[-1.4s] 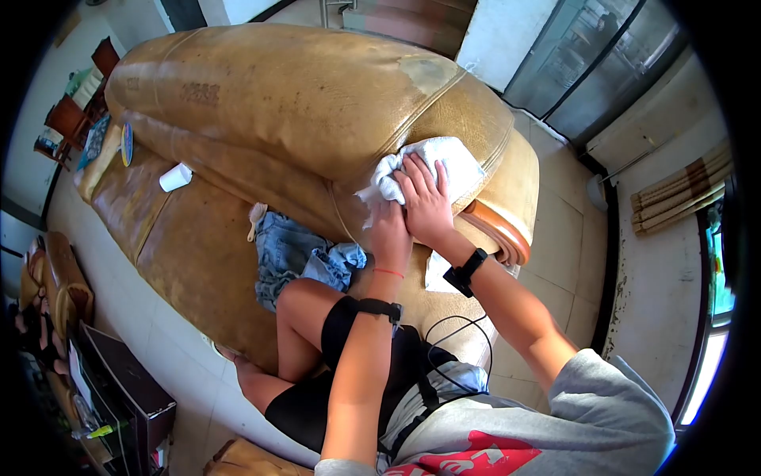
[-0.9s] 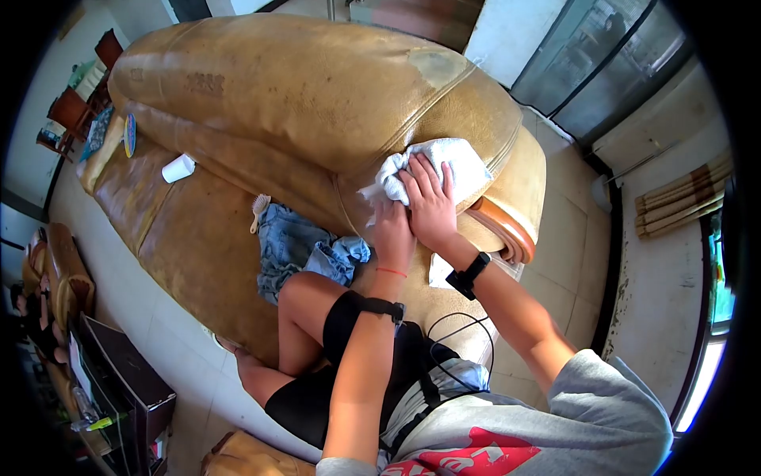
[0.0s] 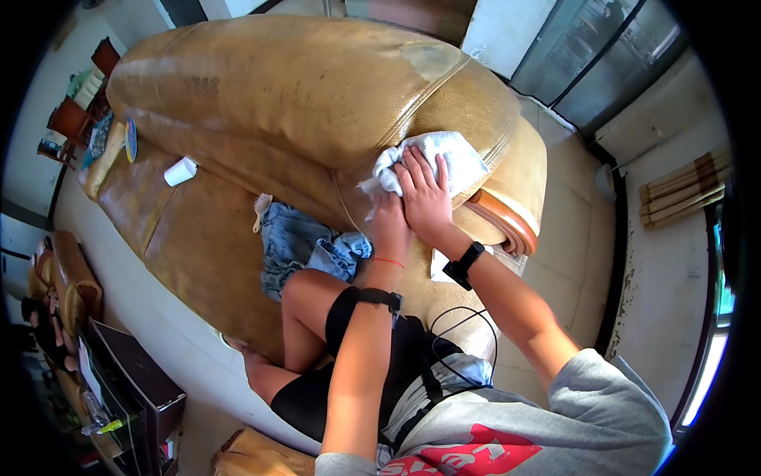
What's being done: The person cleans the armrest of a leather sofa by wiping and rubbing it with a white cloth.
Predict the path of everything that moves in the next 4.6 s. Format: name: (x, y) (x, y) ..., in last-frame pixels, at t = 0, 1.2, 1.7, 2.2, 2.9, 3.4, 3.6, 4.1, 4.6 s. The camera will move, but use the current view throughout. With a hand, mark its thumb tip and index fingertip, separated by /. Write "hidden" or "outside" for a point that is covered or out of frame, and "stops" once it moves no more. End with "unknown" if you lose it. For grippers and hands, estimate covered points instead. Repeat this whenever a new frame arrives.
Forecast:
white cloth: (428, 165) (470, 162) (465, 171) (461, 163) (459, 172) (456, 175) (453, 184) (454, 186) (471, 163)
left hand: (410, 202)/(398, 192) (462, 186)/(463, 175) (458, 191)/(459, 177) (456, 193)/(456, 182) (447, 201)/(450, 189) (446, 205)/(448, 192) (441, 209)/(443, 199) (437, 216)/(437, 204) (436, 190)/(433, 176)
right hand: (400, 187)/(399, 165) (482, 184)/(492, 141) (484, 198)/(486, 151) (476, 177)/(477, 125) (454, 186)/(486, 145) (454, 189)/(483, 150) (450, 193)/(483, 157) (477, 199)/(477, 158) (488, 187)/(503, 147)

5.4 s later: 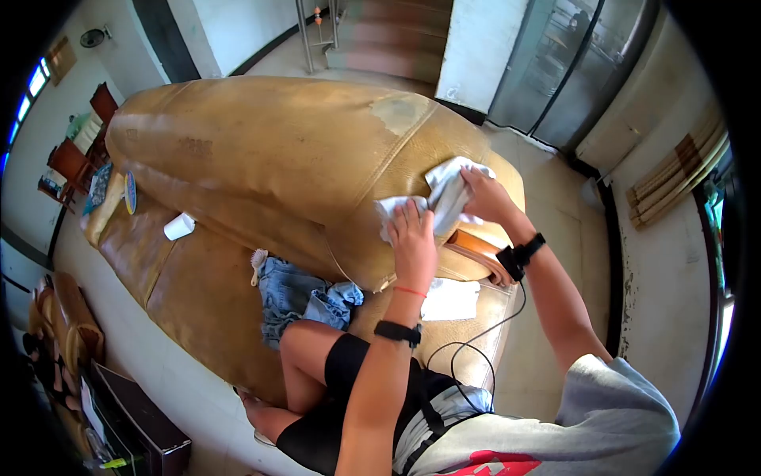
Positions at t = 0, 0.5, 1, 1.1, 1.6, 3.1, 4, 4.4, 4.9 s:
white cloth: (442, 200) (434, 211) (422, 165) (419, 170) (412, 178) (419, 221) (415, 231) (421, 205) (421, 200)
left hand: (428, 233)/(427, 215) (420, 239)/(418, 222) (419, 214)/(412, 188) (422, 216)/(414, 188) (413, 231)/(409, 206) (424, 231)/(402, 237) (404, 263)/(396, 254) (414, 227)/(411, 217) (413, 227)/(411, 215)
right hand: (462, 210)/(462, 169) (457, 208)/(458, 194) (445, 158)/(430, 132) (441, 160)/(421, 136) (423, 174)/(410, 152) (427, 251)/(435, 197) (425, 241)/(434, 199) (444, 219)/(459, 180) (452, 207)/(449, 184)

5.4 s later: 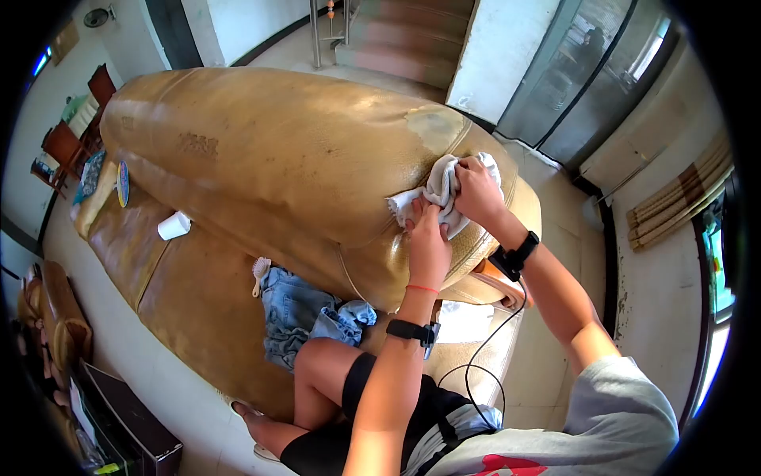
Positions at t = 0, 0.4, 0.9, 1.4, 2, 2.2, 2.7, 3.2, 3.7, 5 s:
white cloth: (444, 193) (443, 206) (447, 201) (454, 190) (447, 200) (444, 207) (446, 209) (437, 227) (434, 240) (433, 242)
left hand: (443, 228)/(437, 204) (435, 257)/(426, 235) (450, 245)/(447, 225) (458, 232)/(450, 209) (454, 242)/(440, 214) (451, 250)/(436, 222) (449, 253)/(435, 230) (442, 276)/(425, 255) (435, 288)/(421, 270) (434, 290)/(419, 269)
right hand: (461, 191)/(454, 175) (435, 231)/(421, 210) (465, 219)/(450, 190) (465, 196)/(451, 164) (454, 216)/(431, 185) (449, 227)/(422, 203) (440, 231)/(423, 203) (436, 255)/(414, 227) (430, 269)/(409, 242) (427, 271)/(409, 243)

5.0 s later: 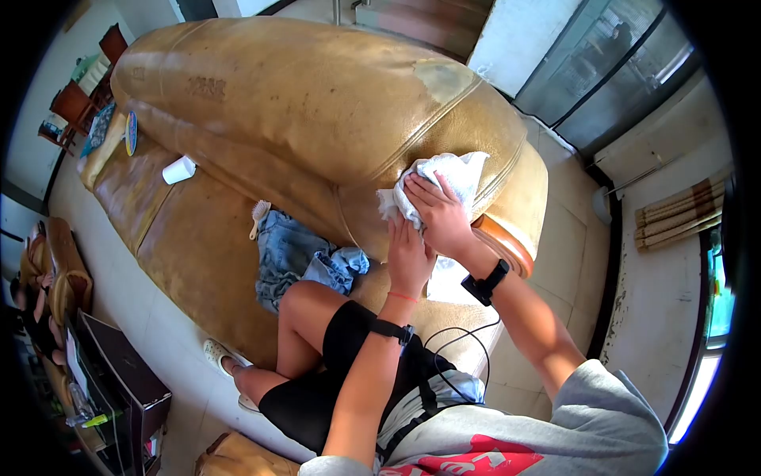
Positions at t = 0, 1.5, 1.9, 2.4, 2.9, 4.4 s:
white cloth: (430, 189) (460, 181) (506, 175) (487, 135) (482, 131) (482, 139)
left hand: (428, 241)/(414, 216) (457, 230)/(447, 203) (488, 201)/(487, 190) (490, 172)/(488, 153) (492, 167)/(487, 152) (484, 175)/(485, 160)
right hand: (422, 218)/(405, 186) (469, 204)/(463, 173) (534, 183)/(533, 155) (508, 126)/(496, 103) (482, 133)/(485, 103) (487, 139)/(488, 114)

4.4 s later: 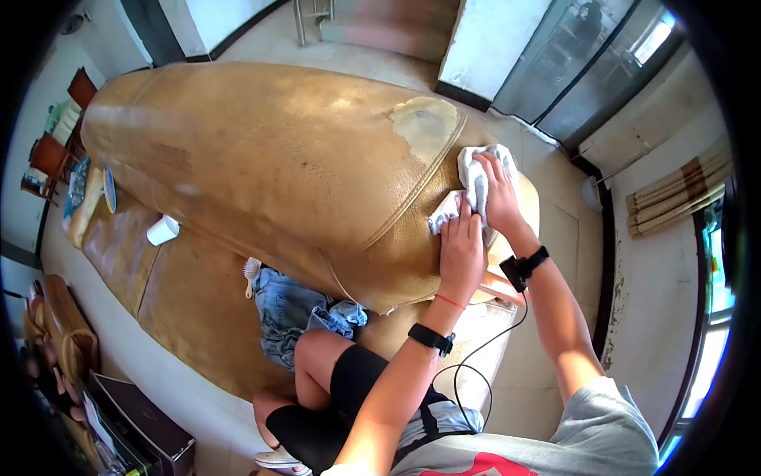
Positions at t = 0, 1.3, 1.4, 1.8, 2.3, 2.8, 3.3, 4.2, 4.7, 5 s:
white cloth: (472, 190) (450, 257) (449, 257) (449, 254) (449, 255) (449, 254) (449, 257) stops
left hand: (477, 233)/(477, 218) (440, 293)/(444, 287) (439, 292)/(442, 286) (437, 290)/(442, 284) (439, 291)/(442, 286) (438, 291)/(441, 279) (434, 297)/(440, 285) stops
right hand: (476, 187)/(476, 159) (453, 245)/(457, 232) (453, 245)/(458, 233) (451, 243)/(458, 232) (451, 245)/(458, 237) (450, 246)/(459, 236) (454, 249)/(460, 235) stops

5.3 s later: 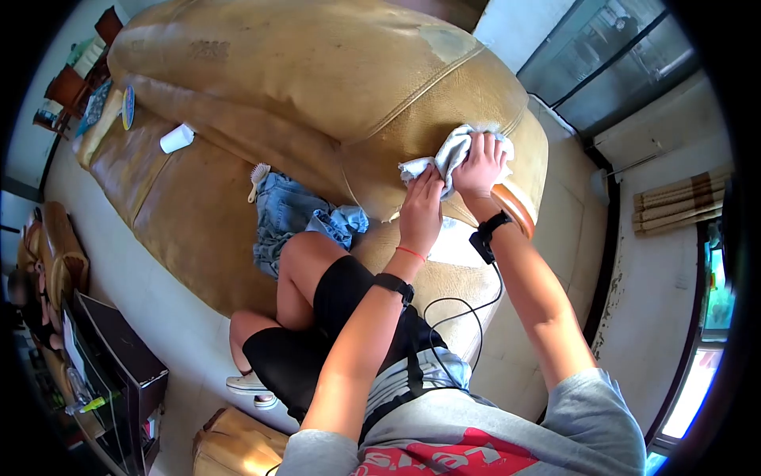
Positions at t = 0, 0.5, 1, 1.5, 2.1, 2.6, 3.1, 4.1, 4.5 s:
white cloth: (454, 157) (455, 156) (453, 157) (455, 158) (454, 157) (443, 154) (441, 97) (435, 141) (473, 95)
left hand: (435, 193)/(440, 180) (432, 195)/(439, 182) (432, 196)/(439, 183) (434, 196)/(439, 183) (431, 196)/(437, 184) (405, 194)/(412, 170) (438, 145)/(437, 116) (414, 189)/(418, 164) (457, 142)/(461, 117)
right hand: (463, 149)/(468, 135) (460, 149)/(467, 136) (460, 149)/(468, 136) (461, 149)/(468, 135) (458, 151)/(466, 137) (468, 150)/(475, 134) (450, 92)/(454, 79) (431, 154)/(422, 136) (488, 91)/(488, 70)

